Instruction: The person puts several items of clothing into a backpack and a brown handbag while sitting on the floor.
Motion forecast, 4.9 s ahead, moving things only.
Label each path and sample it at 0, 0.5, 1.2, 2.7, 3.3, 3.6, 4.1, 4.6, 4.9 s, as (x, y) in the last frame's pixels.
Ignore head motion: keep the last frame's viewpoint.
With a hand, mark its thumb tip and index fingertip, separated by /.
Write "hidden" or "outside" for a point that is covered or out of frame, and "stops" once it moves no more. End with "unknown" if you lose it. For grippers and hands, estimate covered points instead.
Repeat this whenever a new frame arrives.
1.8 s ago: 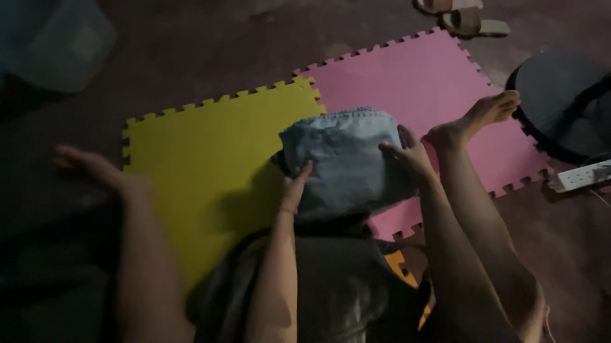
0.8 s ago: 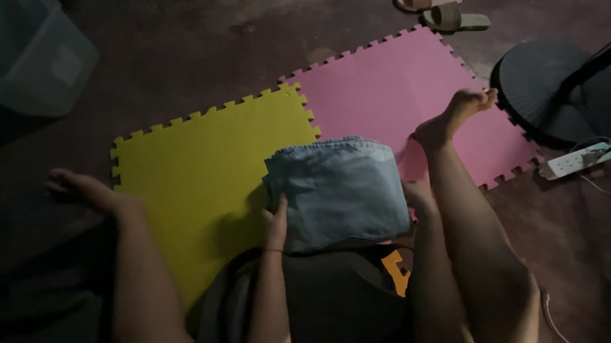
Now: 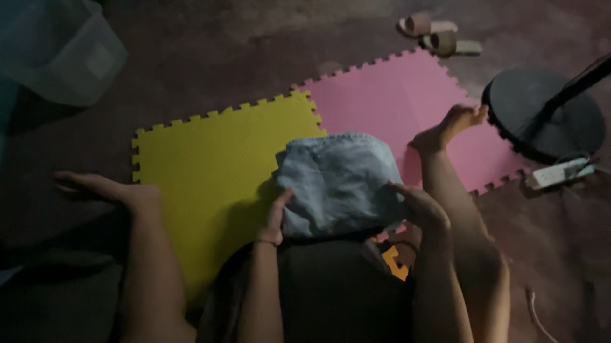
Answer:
light blue denim shorts: (338, 186) (295, 150) (234, 173) (269, 139) stops
red shorts: hidden (336, 194) (336, 194) (338, 184) (223, 164) (234, 170) (238, 167) stops
grey patterned shorts: hidden hidden (379, 156) (379, 156) (379, 156) (379, 156) (349, 192) (335, 193) (342, 193)
left hand: (293, 191)/(298, 195) (253, 166)/(254, 159) (208, 195)/(197, 201) (296, 194)/(278, 190) (196, 192)/(177, 183) (209, 203)/(186, 197) (323, 202)/(316, 187) (311, 215)/(283, 219) (311, 211)/(297, 204)
right hand: (396, 187)/(389, 193) (346, 146)/(341, 150) (279, 162)/(285, 165) (379, 182)/(375, 179) (273, 158)/(275, 149) (276, 172)/(282, 159) (364, 191)/(366, 179) (369, 193)/(384, 185) (377, 196)/(388, 186)

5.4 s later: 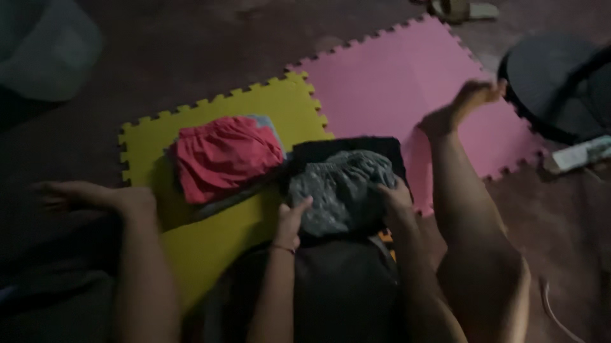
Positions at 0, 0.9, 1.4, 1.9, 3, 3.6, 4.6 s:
grey patterned shorts: (344, 192) (237, 165) (222, 161) (222, 161) hidden hidden hidden
folded black garment: (344, 148) (344, 148) (344, 148) (347, 180) (234, 154) (215, 160) (215, 160)
dark speckled shorts with logo: hidden hidden hidden hidden (366, 188) (366, 188) (338, 191)
left hand: (306, 198)/(302, 194) (201, 183)/(183, 185) (277, 161)/(241, 147) (317, 178)/(292, 173) (211, 170)/(208, 167) (165, 177)/(137, 177) (235, 173)/(223, 170)
right hand: (375, 185)/(379, 172) (271, 158)/(273, 147) (327, 146)/(325, 124) (382, 166)/(395, 171) (278, 156)/(268, 127) (279, 137)/(284, 123) (364, 155)/(369, 146)

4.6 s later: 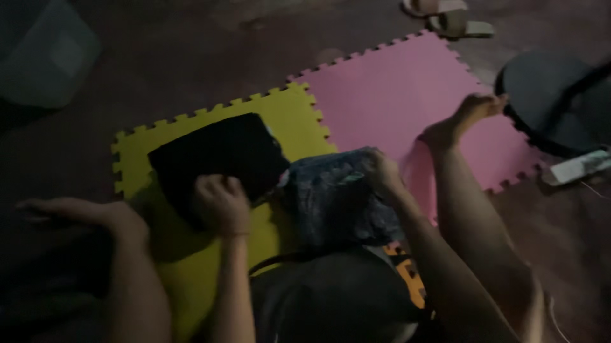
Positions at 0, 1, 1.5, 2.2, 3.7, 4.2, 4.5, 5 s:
dark speckled shorts with logo: (339, 200) (333, 204) (242, 152) (210, 164) (222, 164) (222, 164) (222, 164) hidden
folded dark blue jeans: hidden (322, 211) (322, 211) (322, 211) (339, 204) (366, 189) (323, 129) (210, 179)
left hand: (237, 182)/(224, 179) (309, 203)/(288, 200) (213, 176)/(199, 175) (235, 171)/(217, 149) (305, 208)/(297, 216) (324, 206)/(322, 205) (266, 189)/(263, 176) (190, 202)/(155, 195)
right hand: (364, 165)/(368, 155) (364, 198)/(372, 175) (280, 138)/(269, 103) (217, 176)/(204, 158) (370, 199)/(384, 198) (400, 185)/(405, 172) (382, 126)/(381, 102) (270, 160)/(284, 139)

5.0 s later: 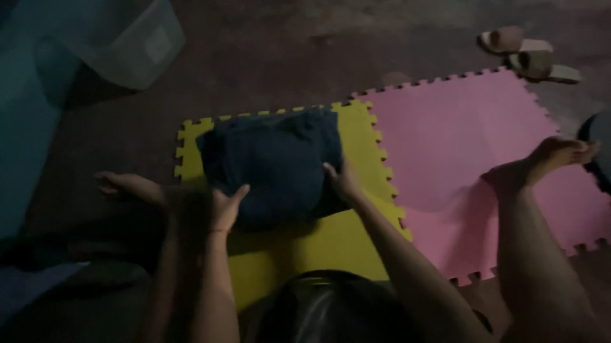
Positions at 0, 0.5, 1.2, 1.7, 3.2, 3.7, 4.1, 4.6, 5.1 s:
folded dark blue jeans: (277, 167) (269, 148) (276, 162) (276, 158) (276, 158) (276, 158) (276, 148) (265, 119) (272, 131)
brown handbag: (329, 310) (329, 310) (329, 310) (329, 310) (403, 111) (413, 117) stops
left hand: (245, 184)/(212, 172) (270, 145)/(269, 125) (253, 166)/(235, 146) (269, 302)/(265, 276) (334, 73)/(326, 83) (239, 213)/(218, 220) (243, 193)/(249, 189) (236, 168)/(240, 170) (363, 190)/(333, 172)
right hand: (324, 160)/(340, 142) (272, 157)/(268, 133) (322, 159)/(329, 140) (447, 281)/(433, 259) (467, 83)/(474, 76) (326, 184)/(347, 162) (329, 170)/(332, 175) (321, 143)/(335, 139) (392, 178)/(406, 180)

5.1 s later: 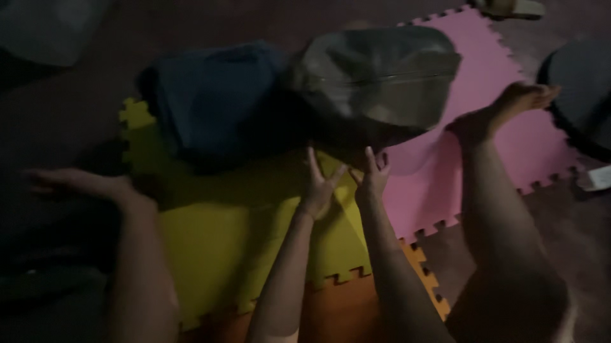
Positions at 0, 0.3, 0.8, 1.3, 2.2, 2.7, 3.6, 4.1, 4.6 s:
brown handbag: (374, 86) (375, 86) (427, 146) stops
green and navy backpack: (52, 305) (52, 305) (52, 305) (52, 305) (52, 305) (52, 305) (47, 295) outside outside
left hand: (336, 165)/(305, 149) (334, 142)/(325, 138) (258, 254)/(283, 225) (240, 321)/(289, 258) outside/(295, 302) (342, 330)/(323, 296) (33, 296)/outside outside outside
right hand: (366, 150)/(381, 152) (393, 134)/(394, 130) (410, 217)/(378, 197) (474, 303)/(399, 247) (470, 340)/(404, 299) (367, 340)/(375, 306) (359, 302)/(369, 266) (376, 319)/(379, 289) outside/(397, 301)

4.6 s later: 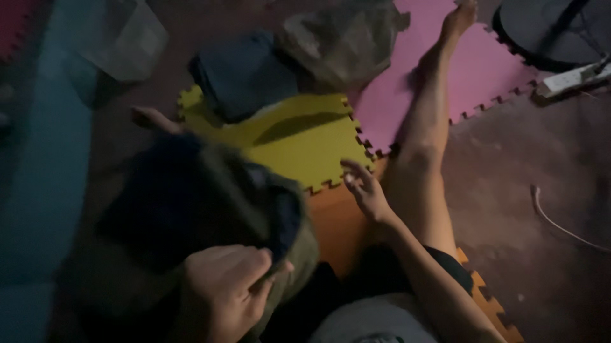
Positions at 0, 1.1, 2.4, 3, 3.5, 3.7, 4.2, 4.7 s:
green and navy backpack: (210, 224) (321, 221) (310, 208) (316, 209) (322, 206) (330, 210) stops
left hand: (288, 257)/(257, 274) (349, 290)/(343, 286) (307, 231)/(302, 218) (306, 261)/(299, 254) (276, 266)/(279, 262) (237, 262)/(241, 257) (229, 267)/(235, 262) (242, 259)/(249, 262)
right hand: (349, 181)/(345, 163) (398, 231)/(395, 237) (351, 286)/(342, 270) (333, 270)/(322, 255) (340, 260)/(333, 260) (355, 280)/(353, 282) (343, 280)/(337, 277) (354, 281)/(350, 259)

